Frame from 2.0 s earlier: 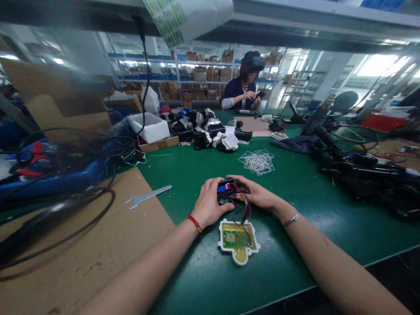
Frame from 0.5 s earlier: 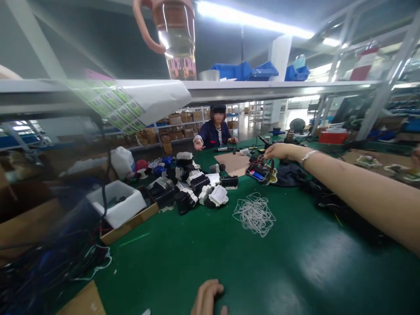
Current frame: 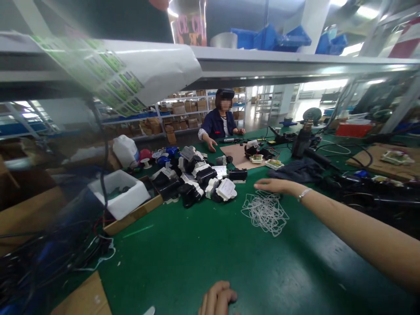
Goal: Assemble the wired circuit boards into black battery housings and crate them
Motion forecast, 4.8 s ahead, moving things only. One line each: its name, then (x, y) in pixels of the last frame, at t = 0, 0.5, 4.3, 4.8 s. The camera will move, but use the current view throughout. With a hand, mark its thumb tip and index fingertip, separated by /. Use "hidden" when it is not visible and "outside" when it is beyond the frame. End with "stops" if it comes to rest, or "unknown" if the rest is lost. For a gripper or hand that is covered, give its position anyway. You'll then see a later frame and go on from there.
bunch of white gaskets: (265, 213) (277, 234) hidden hidden
right hand: (253, 185)/(254, 184) (285, 241)/(271, 232) unknown

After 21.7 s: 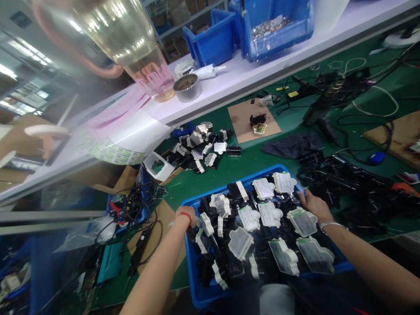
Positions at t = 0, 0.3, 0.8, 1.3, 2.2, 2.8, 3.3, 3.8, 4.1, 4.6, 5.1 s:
black housing with white lid: (194, 220) (196, 216) (198, 213) (195, 217) stops
black housing with white lid: (198, 165) (198, 165) (198, 165) (198, 165) (198, 165) (198, 165) (198, 165) (198, 165) (197, 165) (193, 181) (199, 202)
left hand: (195, 209)/(191, 206) (188, 207)/(183, 204) (194, 208)/(189, 207) (185, 211)/(179, 210) (199, 240)/(196, 238) (206, 234)/(198, 231) (205, 270)/(201, 262) (191, 225)/(191, 223) (198, 167)/(193, 163) (184, 184)/(180, 181) (194, 201)/(189, 197)

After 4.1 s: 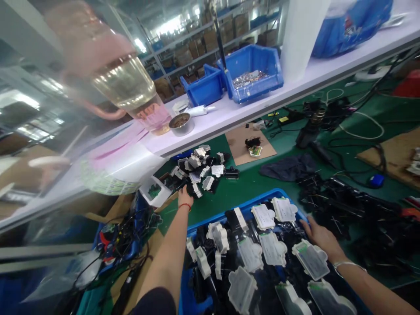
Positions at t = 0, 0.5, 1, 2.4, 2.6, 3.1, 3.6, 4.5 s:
black housing with white lid: (194, 190) (189, 208) (194, 233) (188, 247) (188, 245) (190, 248) (191, 251) (191, 251)
black housing with white lid: (209, 183) (209, 183) (209, 183) (209, 183) (209, 183) (208, 182) (196, 207) (207, 297)
left hand: (194, 193)/(189, 187) (178, 212)/(175, 208) (189, 233)/(184, 227) (193, 252)/(185, 248) (194, 254)/(185, 236) (207, 184)/(203, 182) (195, 208)/(200, 208) (210, 296)/(200, 276)

